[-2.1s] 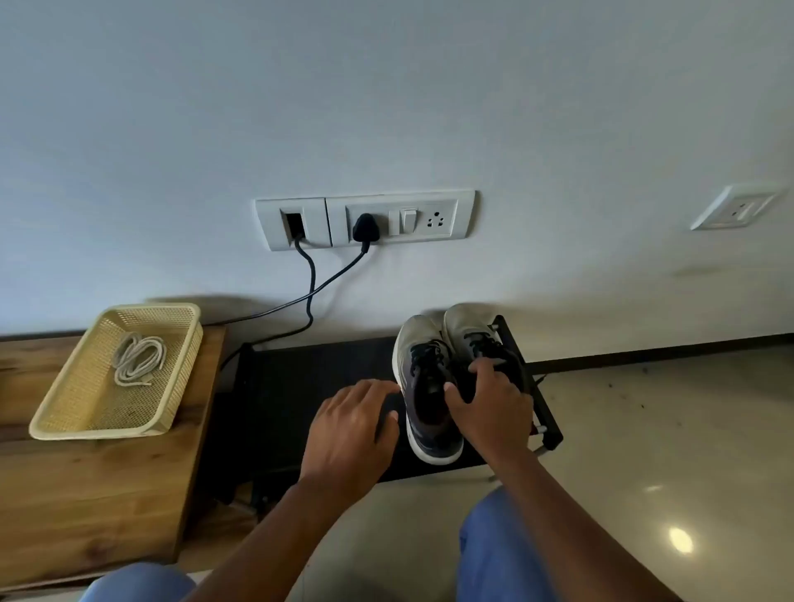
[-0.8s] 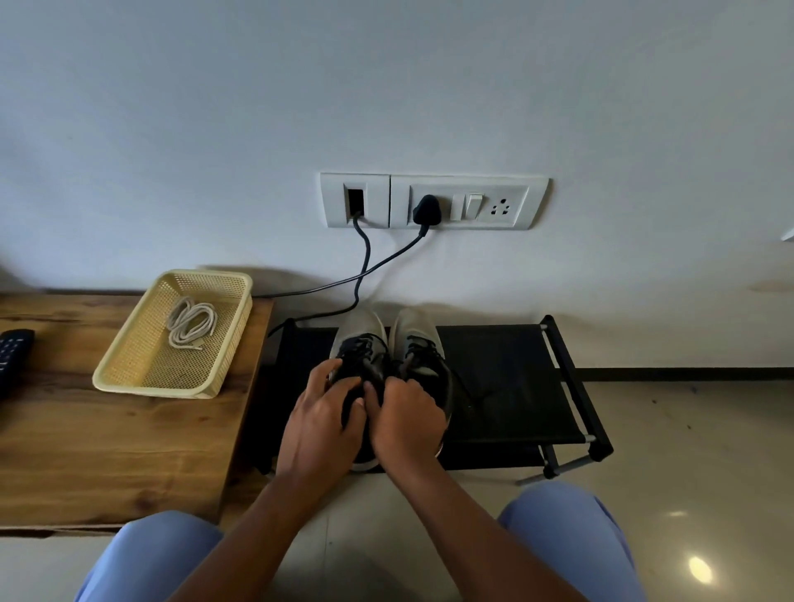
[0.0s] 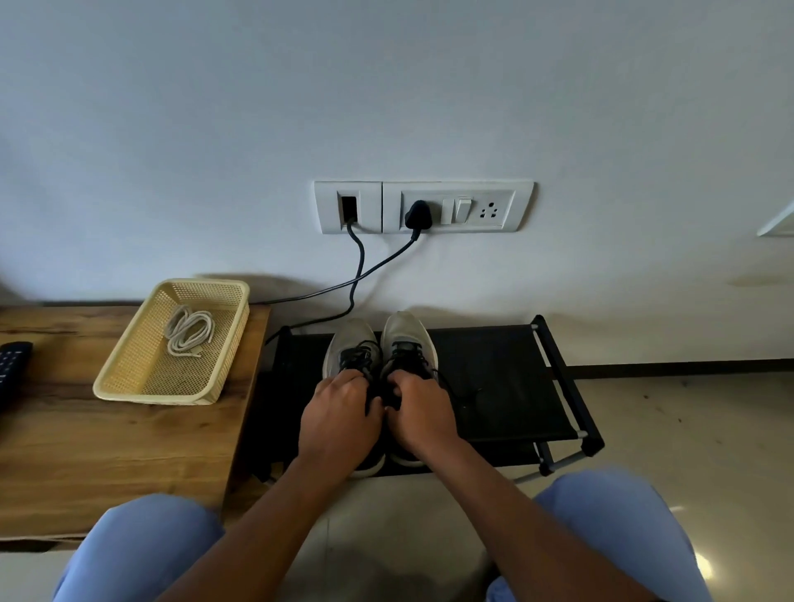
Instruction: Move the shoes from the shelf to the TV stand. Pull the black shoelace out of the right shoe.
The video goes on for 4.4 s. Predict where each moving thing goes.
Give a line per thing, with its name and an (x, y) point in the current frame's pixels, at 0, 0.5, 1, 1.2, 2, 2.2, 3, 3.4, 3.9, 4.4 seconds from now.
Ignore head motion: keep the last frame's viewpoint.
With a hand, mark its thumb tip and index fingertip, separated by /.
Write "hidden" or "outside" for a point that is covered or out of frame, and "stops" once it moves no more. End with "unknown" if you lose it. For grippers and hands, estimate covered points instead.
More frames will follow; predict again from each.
grey and black sneaker (left foot): (356, 379) (362, 387) (358, 391) (354, 396) outside outside outside outside outside outside
grey and black sneaker (right foot): (411, 376) (411, 383) (409, 384) (407, 379) (75, 416) outside (34, 459) (43, 453) (43, 444) (58, 437)
black shoelace: (407, 354) (404, 354) (407, 355) (401, 349) (59, 371) outside (9, 426) (23, 418) (40, 409) (57, 409)
left hand: (376, 396)/(369, 399) (389, 373)/(372, 365) (351, 383)/(336, 360) (331, 401)/(340, 366) outside outside outside outside (16, 419)/(25, 403) (54, 431)/(57, 406)
right hand: (384, 401)/(383, 382) (412, 364)/(419, 360) (425, 391)/(433, 384) (429, 383)/(436, 378) (153, 402)/(165, 416) (80, 442)/(82, 453) (70, 445)/(89, 417) (76, 442)/(96, 404) (67, 422)/(96, 411) (57, 419)/(72, 398)

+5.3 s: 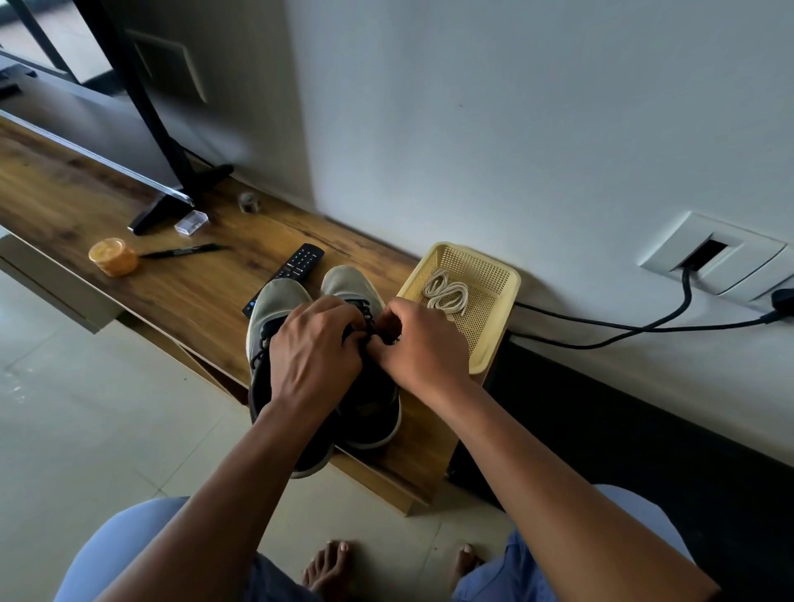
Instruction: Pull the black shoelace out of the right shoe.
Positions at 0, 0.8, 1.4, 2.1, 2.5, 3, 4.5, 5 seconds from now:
black shoelace: (368, 330) (363, 314) (357, 314) (366, 321) (368, 327) (369, 331) (376, 323) (369, 321)
left hand: (354, 332)/(359, 330) (347, 316)/(353, 304) (335, 311)/(335, 316) (361, 333)/(370, 311) (375, 341)/(363, 330) (365, 347)/(363, 341) (369, 332)/(369, 335) (338, 315)/(345, 305)
right hand: (366, 336)/(383, 327) (365, 321)/(373, 308) (379, 309)/(377, 311) (377, 323)/(372, 316) (369, 337)/(388, 329) (376, 342)/(385, 348) (389, 329)/(398, 339) (392, 328)/(402, 338)

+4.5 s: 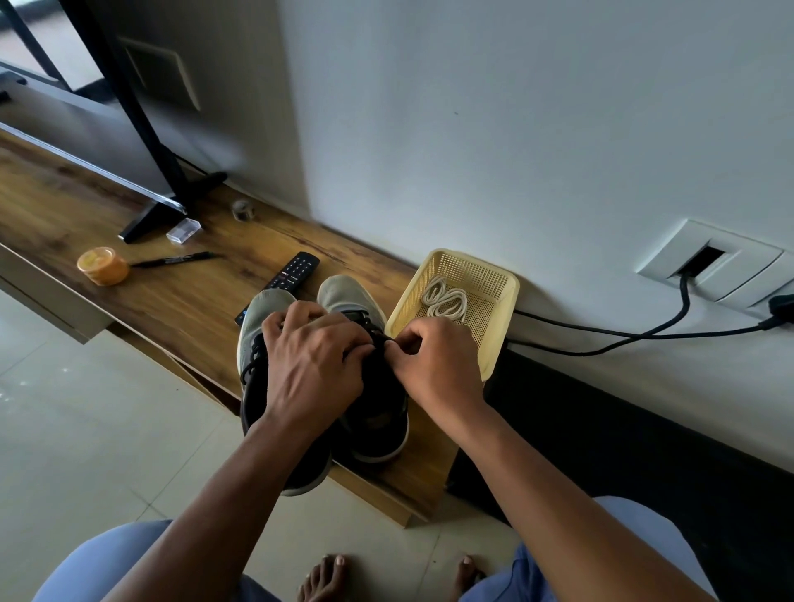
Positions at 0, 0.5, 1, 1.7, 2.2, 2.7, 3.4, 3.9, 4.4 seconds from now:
black shoelace: (372, 333) (365, 330) (369, 338) (373, 327) (360, 330) (348, 332) (344, 334) (363, 326) (357, 329)
left hand: (365, 342)/(366, 345) (334, 325)/(341, 315) (367, 344)/(373, 341) (354, 326)/(357, 322) (361, 350)/(345, 325) (352, 353)/(328, 342) (333, 346)/(322, 350) (326, 343)/(314, 352) (337, 340)/(325, 349)
right hand: (386, 339)/(395, 349) (389, 337)/(399, 348) (382, 336)/(393, 346) (381, 330)/(393, 334) (390, 301)/(379, 284) (358, 346)/(360, 328) (342, 357)/(344, 351) (389, 320)/(387, 322) (386, 334)/(372, 305)

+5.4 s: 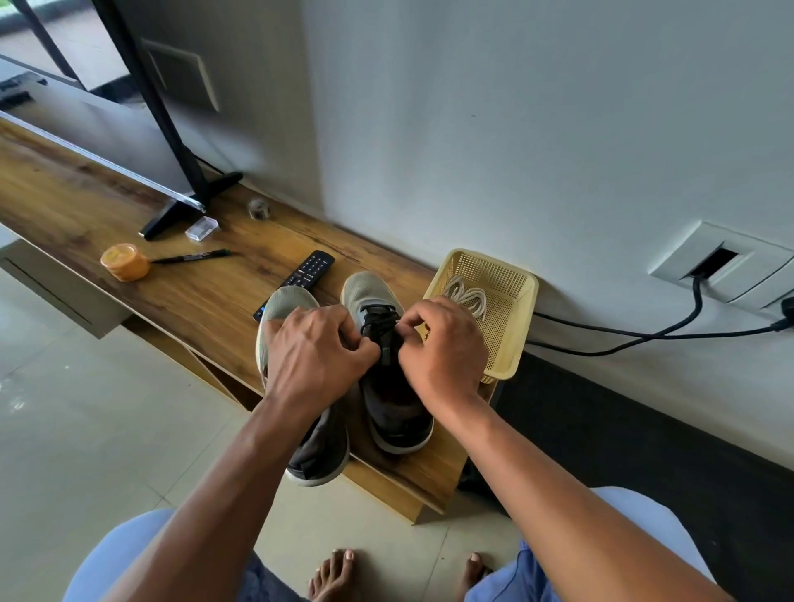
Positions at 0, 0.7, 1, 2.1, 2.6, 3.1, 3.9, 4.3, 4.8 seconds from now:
black shoelace: (381, 324) (391, 327) (370, 324) (402, 334) (393, 328) (392, 317) (390, 324) (392, 327) (397, 328)
left hand: (364, 337)/(346, 345) (361, 333)/(348, 344) (357, 335)/(346, 343) (380, 327)/(363, 320) (389, 327)/(386, 323) (366, 299)/(369, 299) (386, 337)/(386, 322) (399, 332)/(400, 315) (403, 336)/(392, 317)
right hand: (406, 328)/(406, 331) (425, 319)/(423, 290) (374, 349)/(376, 342) (440, 316)/(446, 332) (397, 333)/(409, 332) (399, 341)/(415, 328) (401, 322)/(398, 322) (395, 334)/(402, 337) (402, 320)/(397, 327)

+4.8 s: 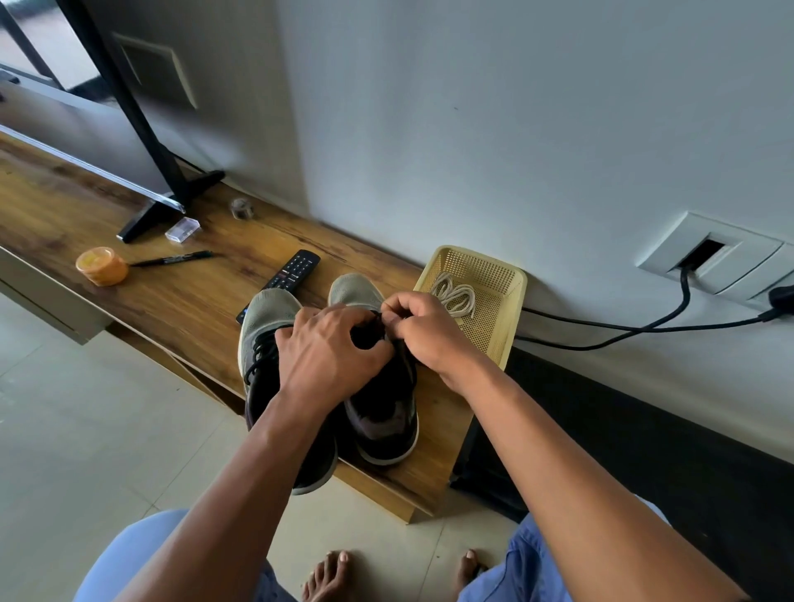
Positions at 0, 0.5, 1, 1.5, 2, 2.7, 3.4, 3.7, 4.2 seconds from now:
black shoelace: (382, 328) (385, 332) (381, 320) (390, 326) (393, 327) (384, 330) (415, 310) (421, 300) (395, 354)
left hand: (388, 336)/(377, 316) (392, 336)/(381, 319) (380, 308)/(377, 307) (389, 333)/(382, 310) (386, 339)/(381, 326) (392, 350)/(381, 328) (395, 353)/(378, 330) (391, 349)/(382, 333) (362, 351)/(356, 326)
right hand: (387, 320)/(383, 327) (387, 307)/(387, 311) (391, 339)/(382, 322) (400, 321)/(393, 319) (402, 312)/(402, 306) (376, 338)/(390, 341) (493, 259)/(483, 252) (501, 249)/(490, 237) (410, 349)/(394, 347)

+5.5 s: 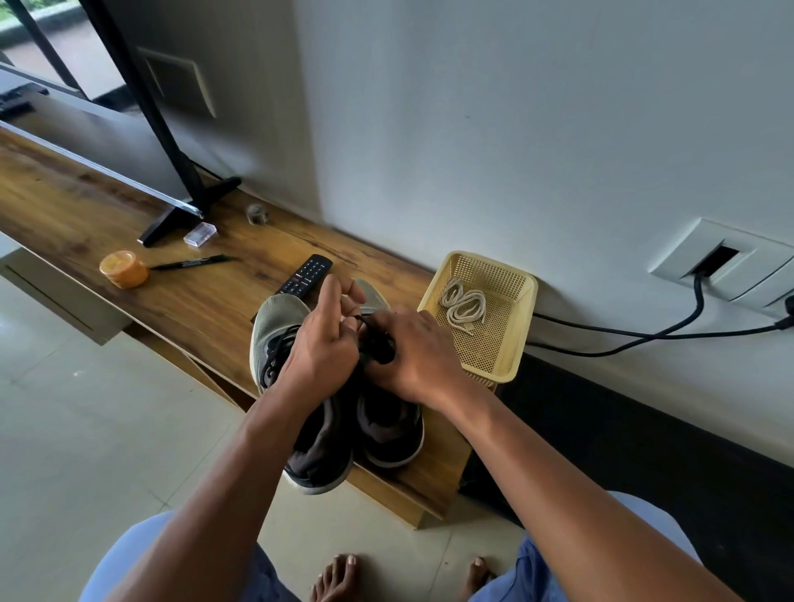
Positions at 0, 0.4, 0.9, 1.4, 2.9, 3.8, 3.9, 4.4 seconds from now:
black shoelace: (370, 330) (371, 332) (375, 323) (390, 322) (392, 317) (372, 334) (376, 333) (401, 319)
left hand: (348, 325)/(363, 302) (359, 315)/(353, 291) (378, 352)/(377, 328) (380, 355)/(375, 330) (384, 361)/(371, 327) (388, 366)/(381, 335) (391, 365)/(377, 331) (386, 366)/(371, 330)
right hand: (356, 359)/(365, 331) (355, 338)/(374, 330) (367, 325)/(376, 333) (389, 295)/(387, 306) (419, 307)/(409, 287) (385, 339)/(379, 335) (386, 319)/(378, 322) (449, 279)/(439, 274)

